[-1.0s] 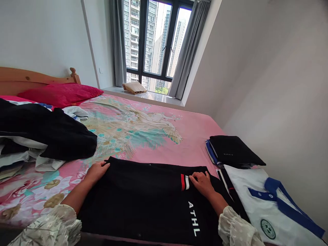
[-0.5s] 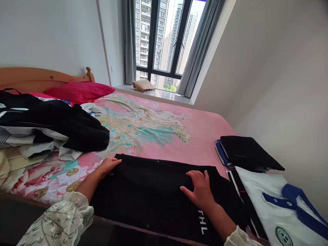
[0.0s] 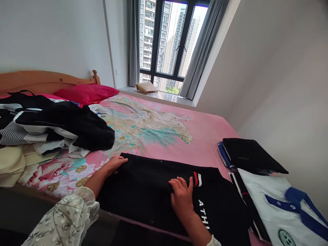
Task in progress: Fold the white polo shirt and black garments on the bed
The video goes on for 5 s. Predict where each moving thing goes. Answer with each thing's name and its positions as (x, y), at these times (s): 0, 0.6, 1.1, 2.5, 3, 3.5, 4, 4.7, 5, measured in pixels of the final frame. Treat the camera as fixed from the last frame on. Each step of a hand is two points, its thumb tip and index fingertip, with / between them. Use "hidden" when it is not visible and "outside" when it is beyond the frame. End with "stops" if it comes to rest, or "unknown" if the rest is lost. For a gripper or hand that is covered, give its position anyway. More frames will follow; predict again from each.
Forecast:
black ATHL shirt: (164, 193) (164, 194) (163, 193) (154, 185) (158, 184) stops
left hand: (130, 159)/(125, 163) (132, 165)/(128, 167) (127, 163)/(126, 161) (184, 202)/(190, 188) (183, 192)/(184, 177) (187, 201)/(185, 177) (187, 193)/(193, 185) (188, 195)/(195, 187) (187, 193)/(194, 184)
right hand: (173, 191)/(168, 183) (182, 194)/(174, 183) (182, 196)/(173, 184) (195, 166)/(198, 171) (183, 179)/(181, 171) (219, 181)/(215, 171) (218, 169)/(213, 175) (210, 163)/(209, 164) (211, 177)/(214, 177)

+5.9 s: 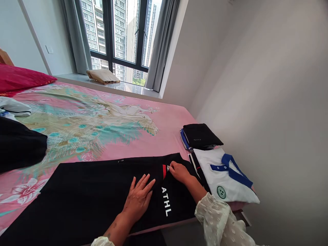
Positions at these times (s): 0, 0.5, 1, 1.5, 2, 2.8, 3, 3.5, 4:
black ATHL shirt: (116, 195) (117, 196) (117, 196) (117, 206) stops
left hand: (149, 191)/(156, 180) (150, 194)/(156, 179) (147, 184)/(151, 177) (143, 186)/(145, 175) (92, 194)/(93, 181) (1, 228)/(16, 209) outside/(14, 210) (2, 230)/(15, 210) (2, 229)/(14, 210)
right hand: (171, 167)/(170, 169) (163, 164)/(163, 162) (167, 161)/(165, 161) (155, 176)/(158, 166) (148, 193)/(152, 178) (80, 219)/(76, 200) (68, 211)/(63, 191) (41, 236)/(47, 202) (36, 245)/(35, 227)

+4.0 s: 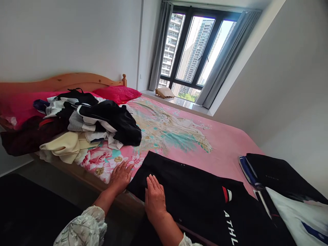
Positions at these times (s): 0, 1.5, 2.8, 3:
right hand: (148, 189)/(146, 178) (154, 171)/(153, 165) (140, 192)/(145, 178) (144, 188)/(144, 178)

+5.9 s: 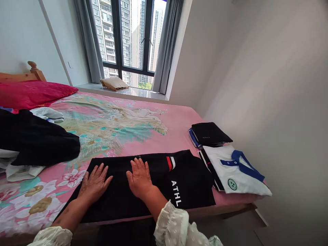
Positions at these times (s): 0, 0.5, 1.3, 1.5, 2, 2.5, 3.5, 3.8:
left hand: (109, 177)/(106, 167) (110, 179)/(106, 167) (108, 175)/(107, 164) (104, 181)/(105, 169) (105, 183)/(105, 171) (107, 184)/(105, 172) (79, 188)/(81, 177) (63, 206)/(72, 191)
right hand: (130, 173)/(133, 163) (184, 164)/(185, 158) (207, 211)/(199, 198) (206, 206)/(194, 189) (205, 194)/(198, 184) (156, 178)/(157, 168) unknown

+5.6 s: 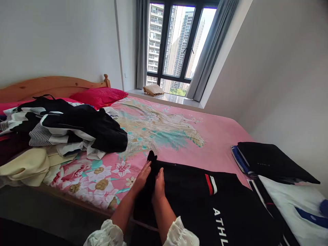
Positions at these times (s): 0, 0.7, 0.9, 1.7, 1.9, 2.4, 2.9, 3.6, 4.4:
black ATHL shirt: (192, 202) (199, 204) (201, 204) (201, 204) (203, 205) (202, 208) (202, 207) (205, 210) (205, 206)
left hand: (151, 167)/(154, 162) (166, 185)/(168, 172) (166, 188)/(170, 173) (167, 183)/(169, 173) (159, 176)/(164, 167) (150, 178)/(152, 168) (158, 182)/(160, 171) (170, 190)/(172, 177) (161, 162)/(160, 158)
right hand: (162, 167)/(152, 163) (171, 173)/(170, 168) (161, 172)/(163, 163) (177, 177)/(176, 170) (177, 181)/(177, 173) (177, 183)/(177, 175) (164, 180)/(168, 174) (174, 185)/(175, 177) (160, 179)/(159, 171)

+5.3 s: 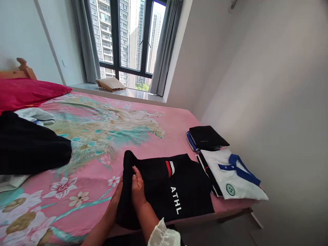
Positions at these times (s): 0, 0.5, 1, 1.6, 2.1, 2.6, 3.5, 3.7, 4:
black ATHL shirt: (164, 189) (186, 180) (190, 176) (191, 180) (191, 180) (187, 180) (192, 177) (210, 174) (172, 184)

